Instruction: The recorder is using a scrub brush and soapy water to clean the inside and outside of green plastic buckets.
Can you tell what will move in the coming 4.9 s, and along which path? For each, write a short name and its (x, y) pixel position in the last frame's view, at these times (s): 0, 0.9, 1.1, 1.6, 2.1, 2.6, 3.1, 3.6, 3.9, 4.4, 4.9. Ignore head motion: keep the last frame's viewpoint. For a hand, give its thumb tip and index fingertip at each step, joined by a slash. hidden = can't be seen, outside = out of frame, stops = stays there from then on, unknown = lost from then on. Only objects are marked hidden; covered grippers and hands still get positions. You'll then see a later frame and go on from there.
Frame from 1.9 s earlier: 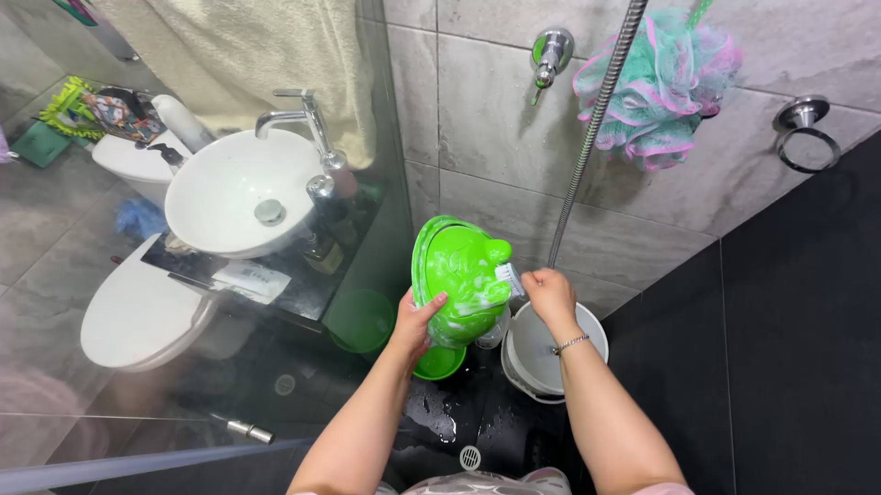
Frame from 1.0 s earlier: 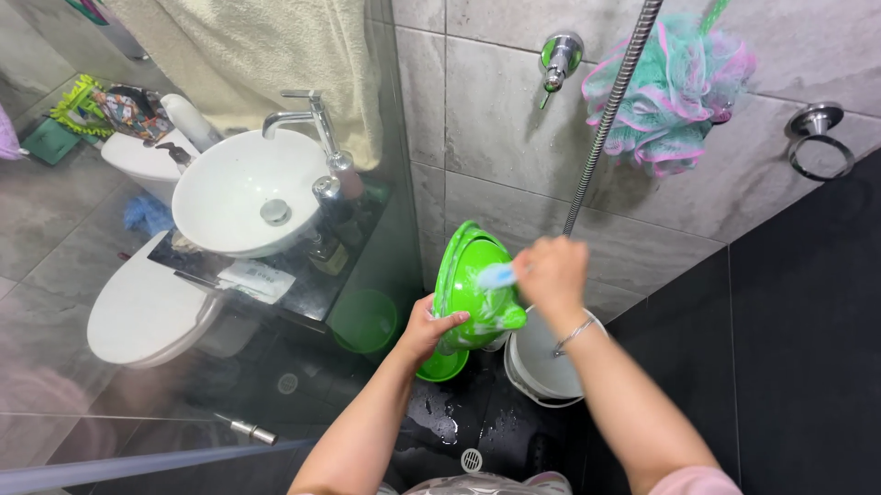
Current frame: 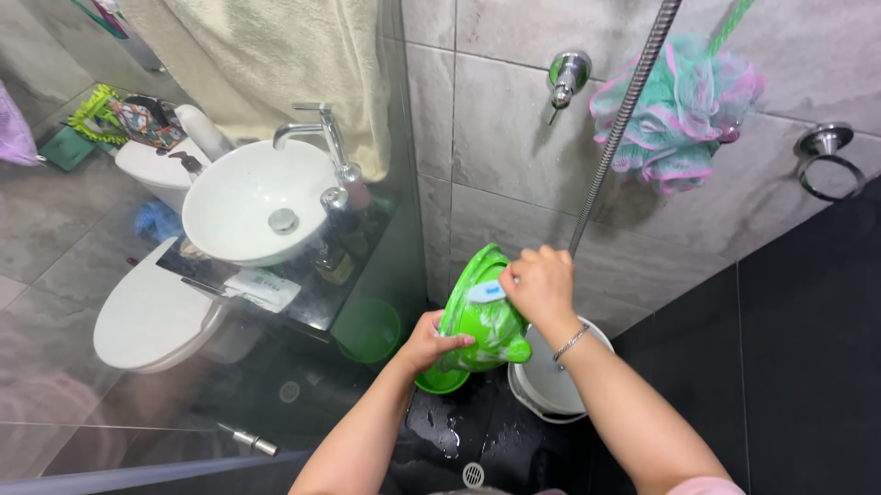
green frog-shaped swing bin lid: (482, 313) (465, 298) (469, 297) (457, 274) (469, 278) (465, 343) (463, 332) (469, 322) (474, 322) (476, 328) (484, 304)
white and blue scrub brush: (491, 290) (516, 295) (533, 281) (539, 277) (555, 299) (520, 306) (549, 293) (562, 298) (567, 295) (540, 271) (471, 299)
left hand: (471, 342)/(474, 324) (448, 318)/(450, 302) (447, 317)/(451, 298) (475, 328)/(468, 316) (468, 347)/(479, 334) (421, 330)/(399, 328) (377, 319)/(416, 321) (431, 305)/(375, 285) (390, 291)/(420, 289) (428, 345)/(439, 330) (442, 333)/(440, 319)
right hand: (507, 270)/(514, 280) (530, 280)/(533, 285) (550, 273)/(555, 287) (552, 280)/(542, 304) (514, 311)/(522, 301) (501, 326)/(505, 316) (526, 314)/(522, 299) (532, 326)/(530, 307) (539, 324)/(535, 299) (528, 299)/(523, 286) (486, 316)/(498, 306)

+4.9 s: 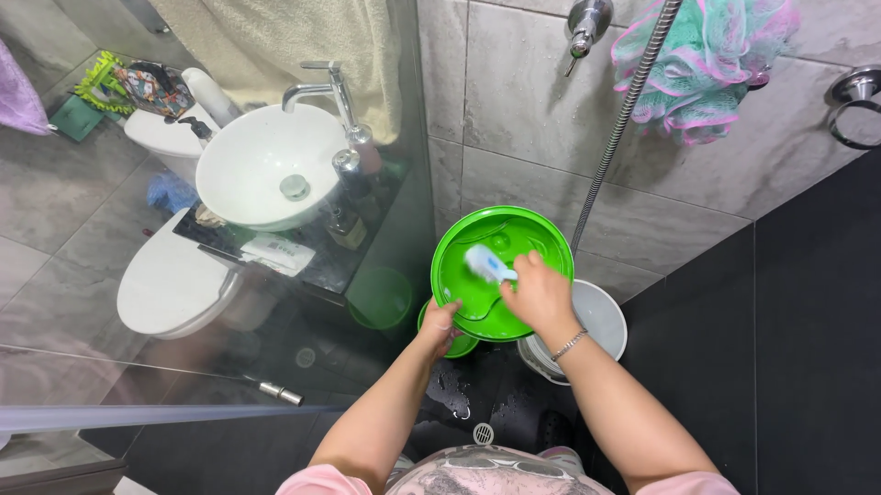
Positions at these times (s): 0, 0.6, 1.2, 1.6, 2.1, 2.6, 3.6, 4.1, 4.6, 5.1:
green frog-shaped swing bin lid: (502, 271) (492, 253) (487, 256) (480, 254) (493, 253) (501, 261) (492, 274) (495, 271) (487, 274) (476, 255)
white and blue scrub brush: (491, 265) (460, 288) (461, 294) (493, 274) (493, 257) (493, 260) (486, 258) (488, 252) (470, 271) (454, 280)
left hand: (460, 300)/(458, 286) (457, 296)/(449, 274) (446, 293)/(441, 263) (442, 293)/(432, 267) (454, 295)/(445, 269) (459, 300)/(450, 266) (449, 304)/(439, 277) (455, 311)/(444, 276) (447, 310)/(435, 280) (440, 297)/(431, 272)
right hand: (507, 282)/(520, 272) (479, 295)/(474, 293) (471, 301)/(465, 294) (502, 282)/(500, 284) (503, 275)/(503, 257) (503, 276)/(504, 268) (495, 271)/(490, 258) (486, 259)/(481, 259) (477, 286)/(480, 291) (469, 291)/(466, 290)

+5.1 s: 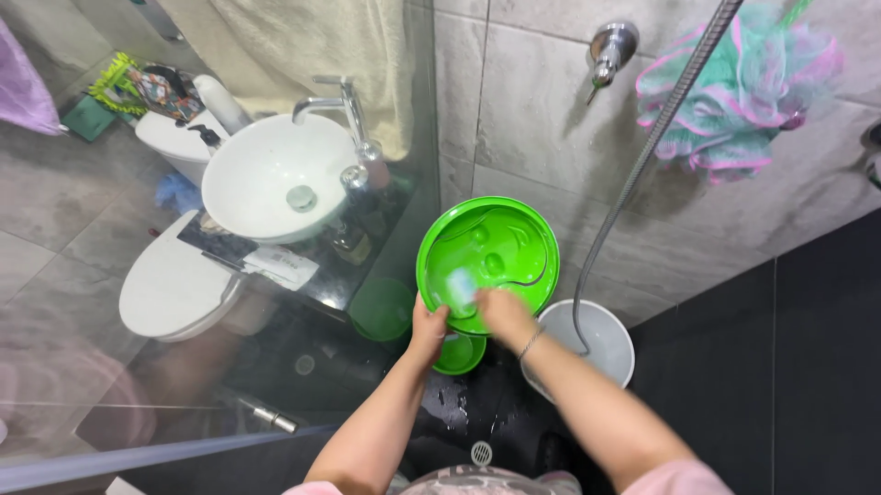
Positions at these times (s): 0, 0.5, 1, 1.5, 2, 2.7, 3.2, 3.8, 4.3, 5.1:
green frog-shaped swing bin lid: (487, 264) (483, 259) (499, 276) (494, 323) (502, 349) (492, 322) (495, 319) (495, 299) (497, 306) (507, 302)
white and blue scrub brush: (464, 287) (465, 301) (481, 302) (530, 281) (490, 299) (570, 283) (556, 284) (546, 264) (496, 299) (548, 258)
left hand: (449, 304)/(440, 278) (446, 301)/(427, 270) (450, 310)/(439, 267) (457, 303)/(461, 279) (465, 315)/(478, 292) (445, 307)/(442, 291) (462, 299)/(448, 290) (480, 303)/(470, 296) (490, 320)/(480, 302) (477, 320)/(474, 303)
right hand: (478, 299)/(475, 299) (481, 316)/(485, 317) (490, 312)/(499, 313) (545, 265)/(556, 273) (505, 277)/(513, 286) (552, 291)/(560, 294) (554, 290)/(550, 274) (562, 243)/(578, 261) (522, 266)/(532, 275) (571, 243)/(570, 248)

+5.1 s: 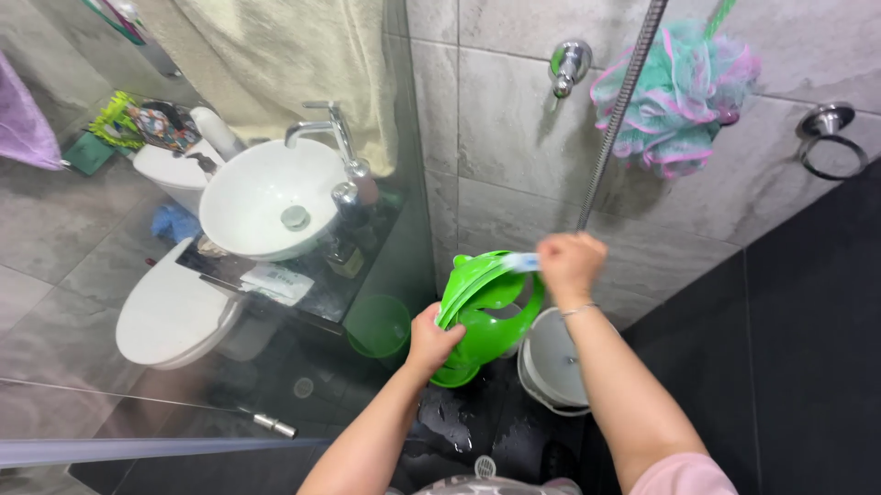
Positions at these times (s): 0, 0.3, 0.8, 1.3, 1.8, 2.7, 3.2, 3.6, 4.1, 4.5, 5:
green frog-shaped swing bin lid: (489, 305) (478, 296) (482, 320) (488, 304) (501, 300) (492, 317) (493, 314) (487, 332) (491, 327) (498, 320) (500, 322)
white and blue scrub brush: (524, 261) (549, 277) (556, 262) (570, 279) (584, 272) (524, 274) (533, 269) (491, 304) (523, 279) (554, 267) (570, 281)
left hand: (462, 324)/(458, 309) (448, 323)/(445, 311) (445, 333)/(448, 324) (448, 336)/(441, 332) (466, 314)/(448, 276) (481, 316)/(481, 283) (482, 324)/(483, 288) (483, 329)/(485, 295) (478, 333)/(479, 297) (470, 331)/(470, 299) (481, 326)/(473, 311)
right hand: (544, 246)/(544, 250) (553, 276)/(550, 278) (551, 256)/(545, 254) (577, 268)/(570, 264) (599, 258)/(583, 260) (539, 245)/(556, 268) (536, 256)/(539, 260) (518, 263)/(518, 268) (540, 247)/(547, 260) (565, 256)/(565, 266) (575, 274)/(575, 269)

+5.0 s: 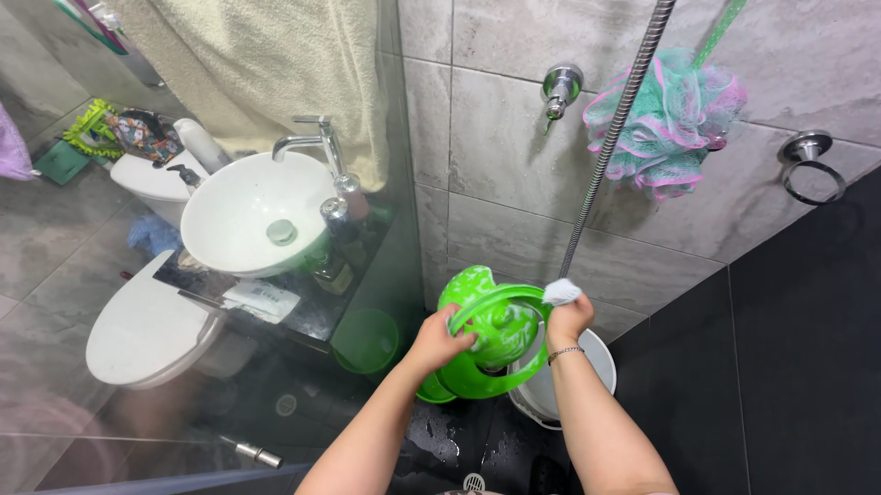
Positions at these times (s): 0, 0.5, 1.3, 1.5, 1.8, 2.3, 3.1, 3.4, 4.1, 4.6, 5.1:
green frog-shaped swing bin lid: (493, 333) (487, 326) (483, 335) (482, 344) (486, 329) (483, 335) (493, 348) (486, 337) (496, 353) (474, 318) (474, 315)
white and blue scrub brush: (562, 293) (534, 284) (515, 289) (487, 317) (556, 295) (512, 298) (549, 296) (522, 291) (483, 313) (556, 296) (564, 289)
left hand: (473, 337)/(466, 322) (482, 322)/(471, 311) (472, 329)/(467, 324) (478, 334)/(474, 325) (473, 331)/(469, 326) (472, 337)/(467, 330) (478, 332)/(453, 293) (464, 333)/(462, 296) (465, 344)/(468, 306) (433, 328)/(429, 288) (419, 311)/(425, 308)
right hand: (567, 286)/(566, 281) (543, 264)/(547, 274) (528, 273)/(526, 280) (512, 285)/(513, 291) (576, 282)/(579, 291) (535, 270)/(538, 280) (561, 286)/(560, 300) (547, 271)/(549, 282) (500, 287)/(503, 292) (570, 287)/(555, 296) (531, 303)/(535, 303)

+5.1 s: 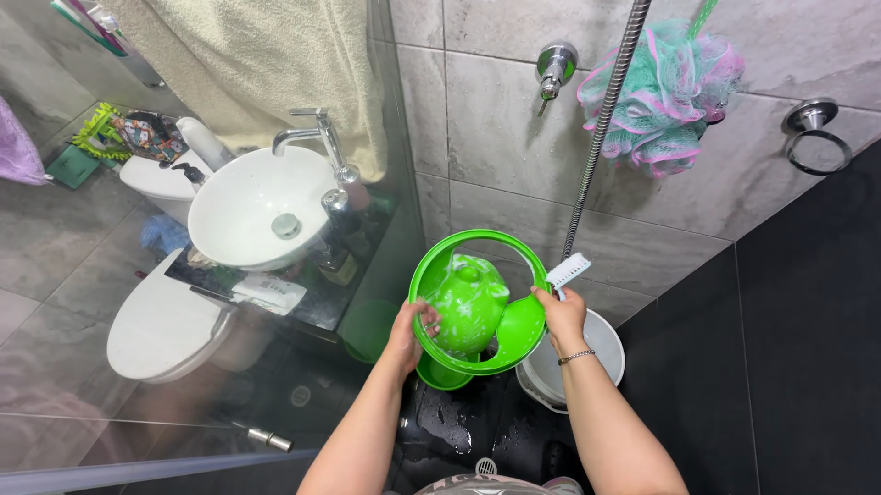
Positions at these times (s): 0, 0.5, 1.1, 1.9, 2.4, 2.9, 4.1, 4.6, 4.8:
green frog-shaped swing bin lid: (476, 302) (472, 315) (468, 311) (462, 306) (479, 286) (492, 298) (481, 290) (476, 288) (479, 280)
white and blue scrub brush: (566, 272) (557, 274) (554, 281) (528, 271) (454, 311) (456, 300) (457, 310) (453, 320) (448, 311)
left hand: (422, 301)/(427, 298) (393, 287)/(430, 292) (377, 311)/(429, 294) (434, 347)/(436, 332) (448, 333)/(440, 309) (454, 341)/(440, 302) (443, 337)/(432, 308) (441, 333)/(430, 306) (441, 324)/(428, 301)
right hand: (533, 288)/(538, 288) (527, 296)/(530, 292) (527, 283)/(535, 281) (523, 290)/(536, 275) (463, 322)/(462, 310) (469, 315)/(466, 302) (466, 319)/(464, 313) (467, 328)/(465, 324) (462, 325)/(460, 322)

